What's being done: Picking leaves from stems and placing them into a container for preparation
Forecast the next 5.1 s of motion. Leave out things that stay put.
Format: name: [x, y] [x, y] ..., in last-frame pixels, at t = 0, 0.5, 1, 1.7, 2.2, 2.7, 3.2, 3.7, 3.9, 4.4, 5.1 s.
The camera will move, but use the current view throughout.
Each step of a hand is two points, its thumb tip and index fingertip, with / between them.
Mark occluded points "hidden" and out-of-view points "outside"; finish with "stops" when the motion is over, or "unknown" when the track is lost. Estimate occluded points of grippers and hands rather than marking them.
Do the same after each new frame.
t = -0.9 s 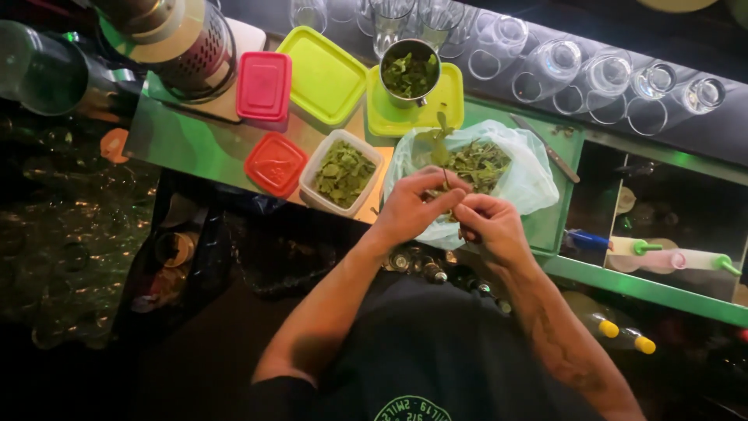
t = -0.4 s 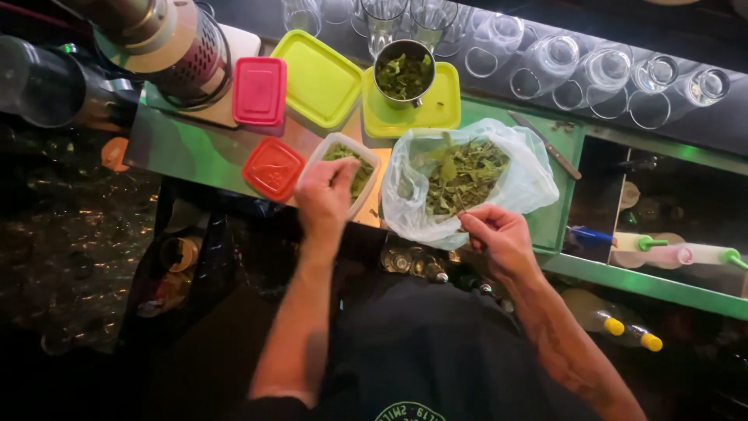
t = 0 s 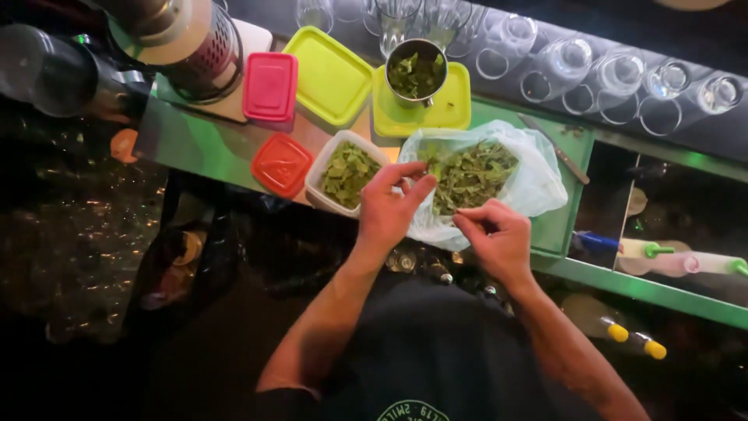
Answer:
mint sprig: [436, 185] [451, 192] [454, 202] [439, 198] [431, 202] [418, 200] [417, 199] [420, 217] [428, 222] [426, 218] hidden
left hand: [434, 177]/[421, 164] [446, 187]/[442, 176] [446, 205]/[459, 191] [392, 180]/[386, 160] [372, 166]/[368, 162] [406, 181]/[399, 175] [423, 206]/[412, 168] [409, 217]/[399, 216] [397, 206]/[391, 211] [421, 215]/[426, 208] [258, 235]/[237, 229]
right hand: [450, 215]/[458, 208] [458, 202]/[450, 211] [460, 205]/[451, 220] [452, 209]/[450, 212] [443, 220]/[438, 225] [430, 219]/[426, 225] [431, 214]/[426, 215] [437, 223]/[437, 227] [436, 224]/[435, 228] [438, 215]/[429, 223] [453, 180]/[449, 178]

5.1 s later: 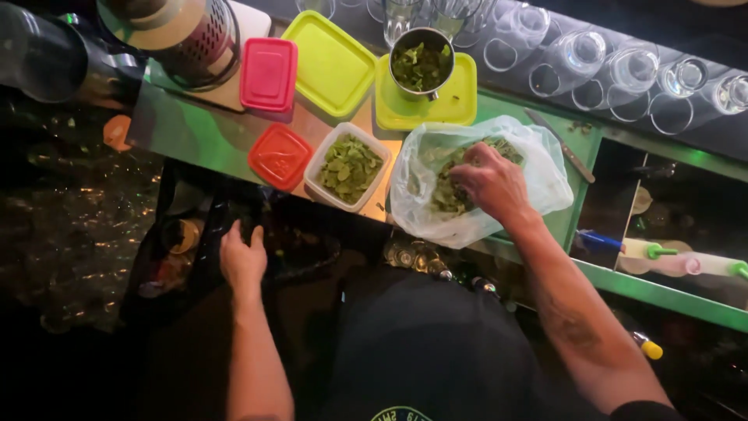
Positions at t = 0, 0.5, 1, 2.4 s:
mint sprig: [456, 171] [460, 162] [460, 195] [437, 211]
left hand: [258, 227]/[237, 221] [388, 187]/[384, 171] [458, 201]/[459, 177] [421, 192]/[417, 185]
right hand: [459, 177]/[455, 174] [462, 180]/[463, 174] [465, 206]/[464, 206] [456, 238]/[467, 227]

